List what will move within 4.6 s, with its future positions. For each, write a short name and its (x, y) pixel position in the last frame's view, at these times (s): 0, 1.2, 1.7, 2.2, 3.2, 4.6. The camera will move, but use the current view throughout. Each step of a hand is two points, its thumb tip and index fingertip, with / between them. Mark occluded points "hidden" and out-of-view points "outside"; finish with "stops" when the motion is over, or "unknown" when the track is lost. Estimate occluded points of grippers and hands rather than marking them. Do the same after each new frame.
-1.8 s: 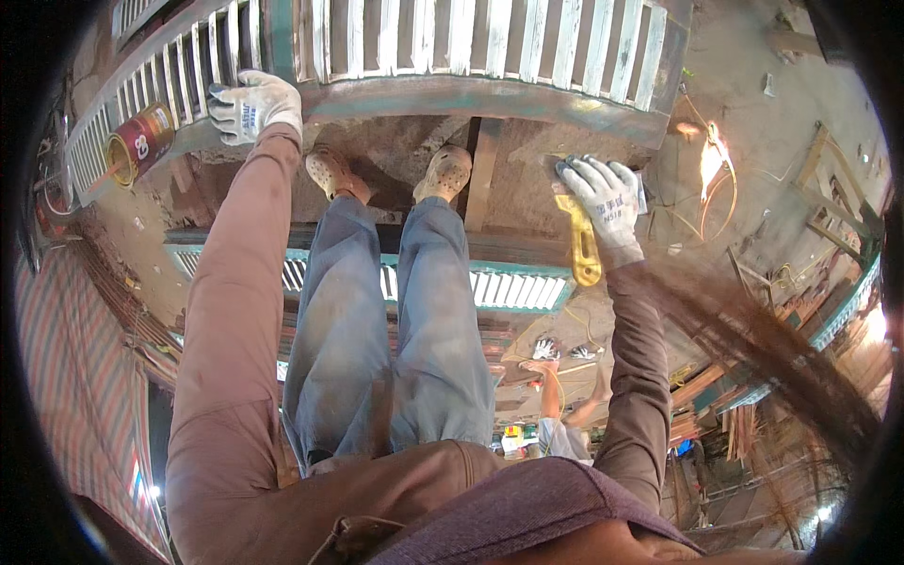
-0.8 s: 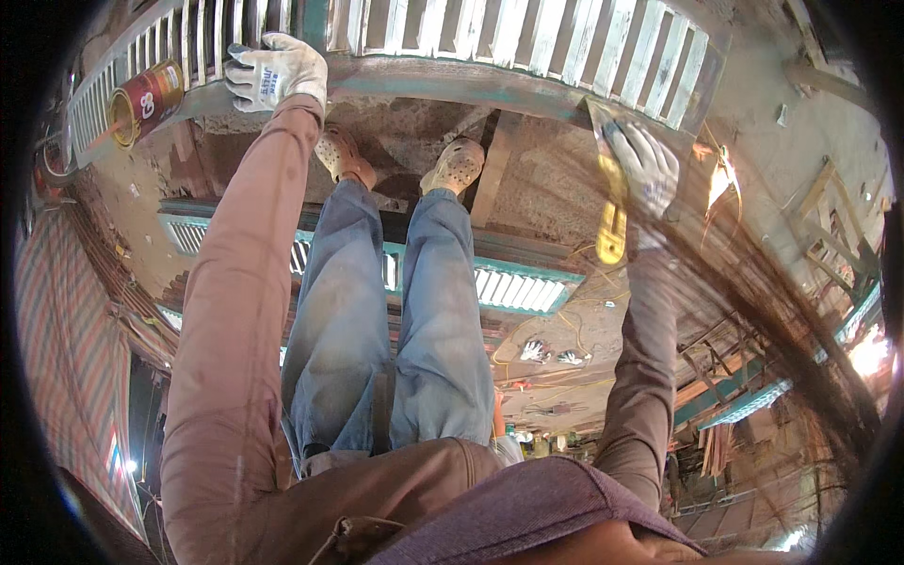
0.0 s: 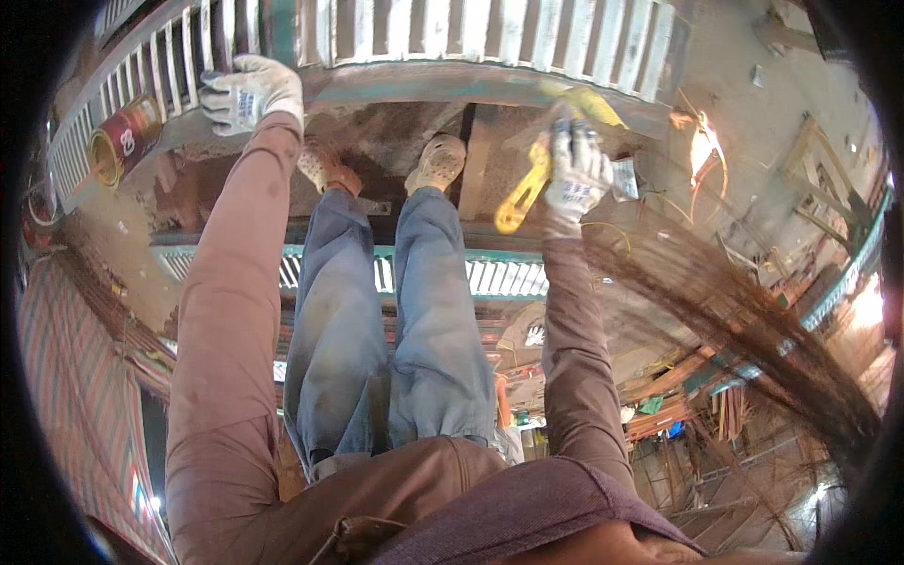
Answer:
putty knife with yellow handle: (540, 167) (452, 134) (515, 149) (571, 184) (496, 179) (416, 116)
left hand: (242, 57)/(208, 83) (255, 59)/(216, 84) (255, 56)/(214, 83) (251, 56)/(216, 80) (259, 57)/(218, 83) (208, 147)/(201, 165)
right hand: (556, 154)/(559, 129) (458, 128)/(473, 104) (522, 120)/(512, 98) (568, 158)/(583, 143) (491, 136)/(482, 121) (424, 112)/(429, 88)

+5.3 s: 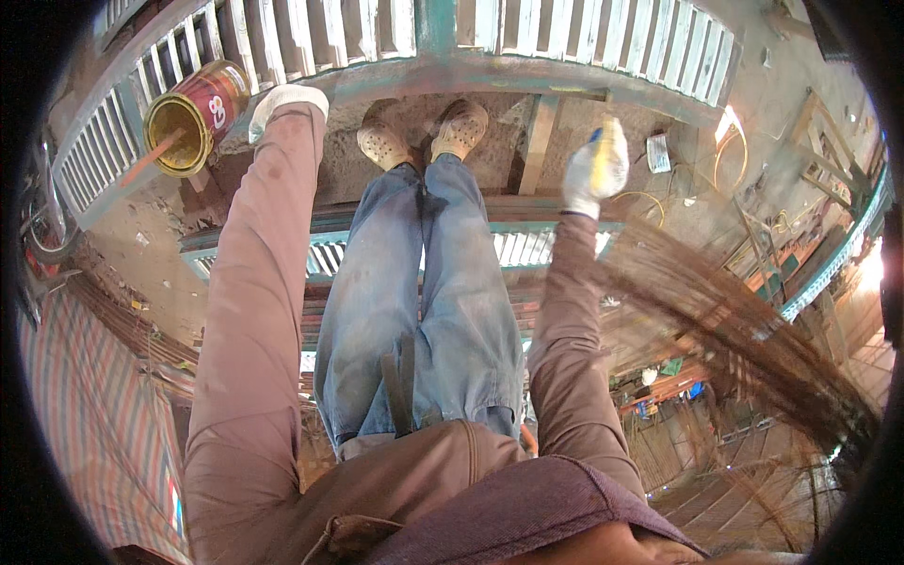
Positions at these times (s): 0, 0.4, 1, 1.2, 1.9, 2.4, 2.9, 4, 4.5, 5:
putty knife with yellow handle: (605, 153) (534, 148) (574, 140) (540, 127) (478, 149) (494, 150) (477, 129) (411, 160) (406, 134) (514, 106)
left hand: (306, 119)/(305, 110) (303, 123)/(304, 116) (305, 118)/(305, 111) (311, 115)/(309, 110) (320, 130)/(315, 119) (317, 117)/(313, 115) (314, 137)/(316, 122) (306, 147)/(298, 137) (239, 203)/(258, 191) (224, 210)/(237, 197)
right hand: (602, 124)/(610, 114) (544, 120)/(539, 99) (564, 124)/(584, 102) (539, 117)/(557, 93) (481, 121)/(488, 105) (505, 124)/(503, 100) (497, 108)/(495, 78) (435, 147)/(428, 123) (430, 123)/(436, 99) (535, 109)/(558, 88)

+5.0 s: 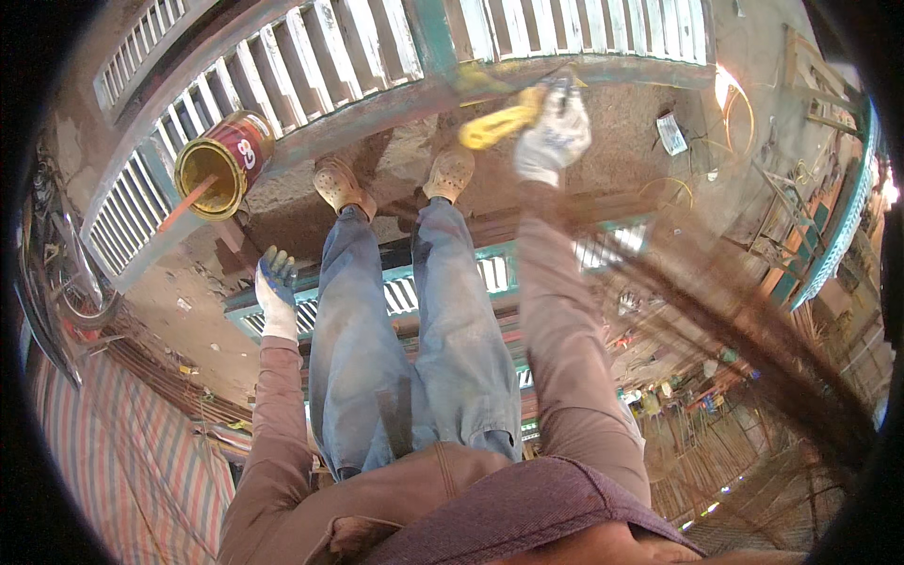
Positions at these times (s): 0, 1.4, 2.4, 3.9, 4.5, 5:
putty knife with yellow handle: (524, 112) (459, 171) (348, 208) (535, 63) (481, 15) outside
orange-red stirring stick: (186, 203) (195, 191) (158, 251) (183, 222) stops
left hand: (264, 260)/(275, 246) (197, 201)/(185, 189) (168, 263)/(157, 254) (270, 225)/(219, 228) (480, 209)/(439, 215) (336, 153)/(331, 171)
right hand: (545, 110)/(559, 85) (463, 157)/(460, 137) (303, 222)/(314, 187) (493, 63)/(493, 37) (481, 0)/outside outside

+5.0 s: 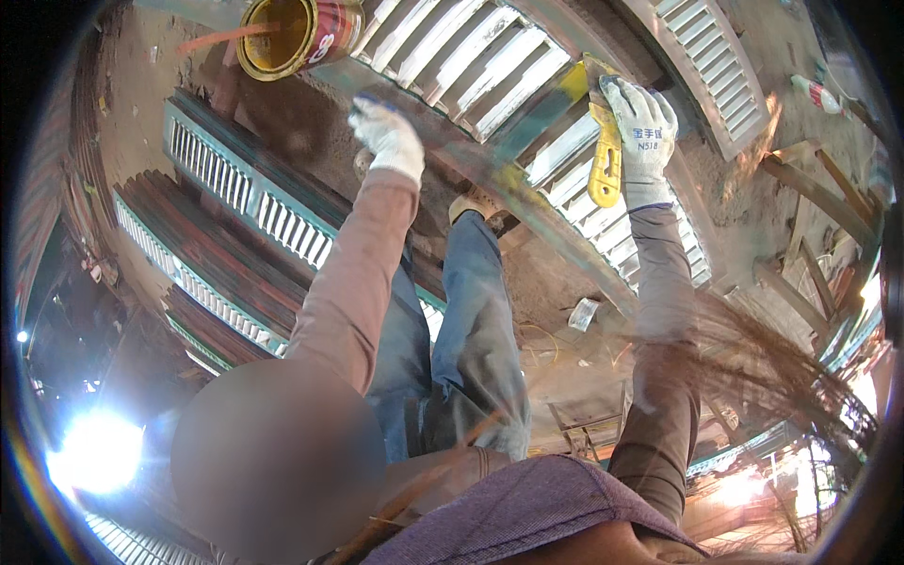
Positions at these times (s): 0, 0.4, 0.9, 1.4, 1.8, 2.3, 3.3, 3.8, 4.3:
putty knife with yellow handle: (606, 130) (585, 190) (606, 158) (625, 125) (634, 165) (628, 123) (590, 167) (588, 184) (576, 173)
right hand: (616, 111)/(606, 88) (590, 154)/(578, 137) (605, 131)/(586, 117) (613, 97)/(591, 88) (623, 135)/(604, 126) (626, 104)/(609, 76) (580, 140)/(562, 130) (579, 162)/(563, 150) (581, 150)/(565, 131)

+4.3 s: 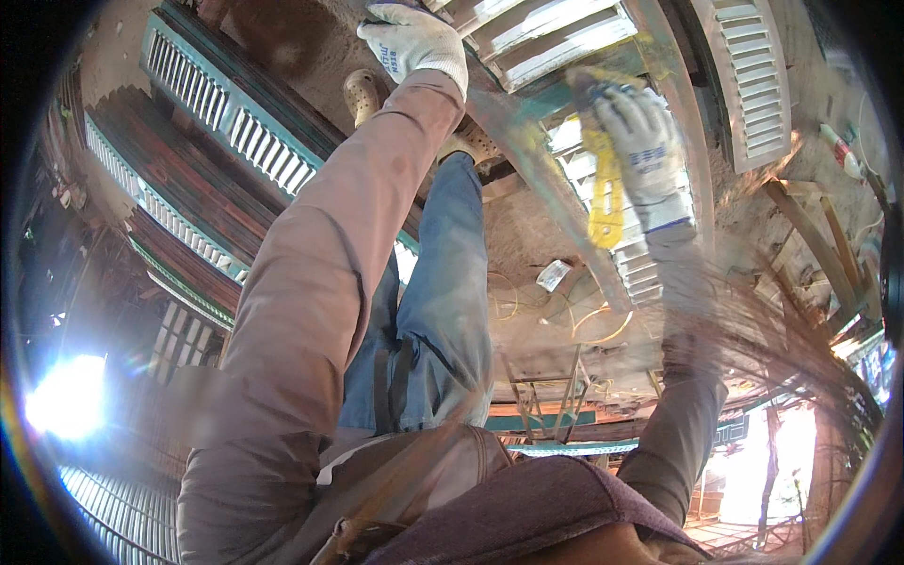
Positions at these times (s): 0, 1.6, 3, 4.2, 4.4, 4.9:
putty knife with yellow handle: (600, 150) (584, 178) (549, 212) (652, 132) (620, 133) (622, 273)
left hand: (386, 19)/(366, 20) (382, 8)/(374, 21) (382, 8)/(372, 18) (385, 5)/(382, 20) (388, 11)/(384, 21) (395, 20)/(376, 35)
right hand: (612, 127)/(600, 103) (581, 147)/(564, 125) (556, 173)/(540, 149) (645, 132)/(629, 109) (632, 130)/(614, 111) (606, 265)/(607, 242)

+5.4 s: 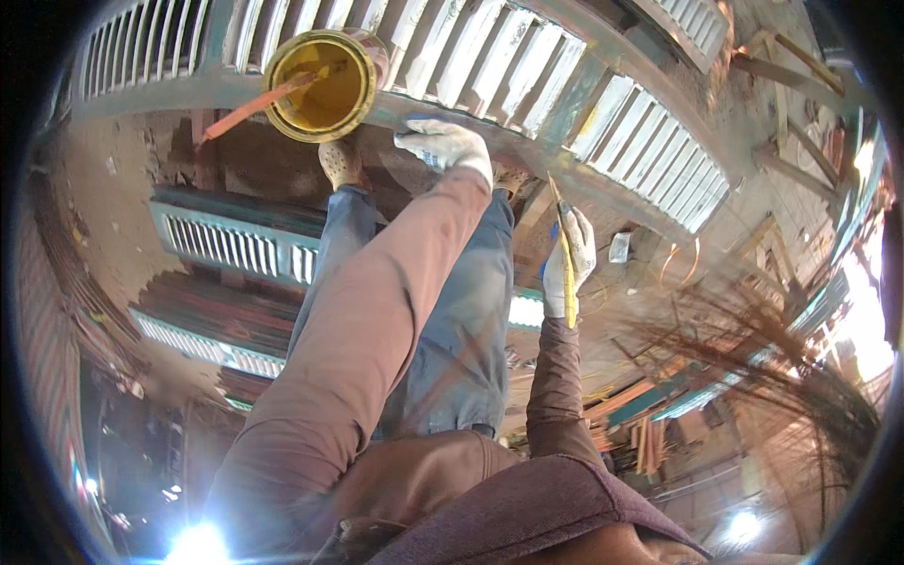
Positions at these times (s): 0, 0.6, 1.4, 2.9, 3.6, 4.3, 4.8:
putty knife with yellow handle: (565, 249) (546, 227) (651, 141) (632, 116) (644, 134) (623, 142) (628, 132)
left hand: (430, 152)/(413, 125) (320, 220)/(324, 212) (380, 123)/(372, 130) (369, 114)/(369, 121) stops
right hand: (563, 226)/(565, 207) (558, 211)/(558, 191) (641, 122)/(624, 115) (617, 100)/(596, 96) (631, 128)/(613, 120) (610, 131)/(588, 128) (615, 117)/(594, 111)

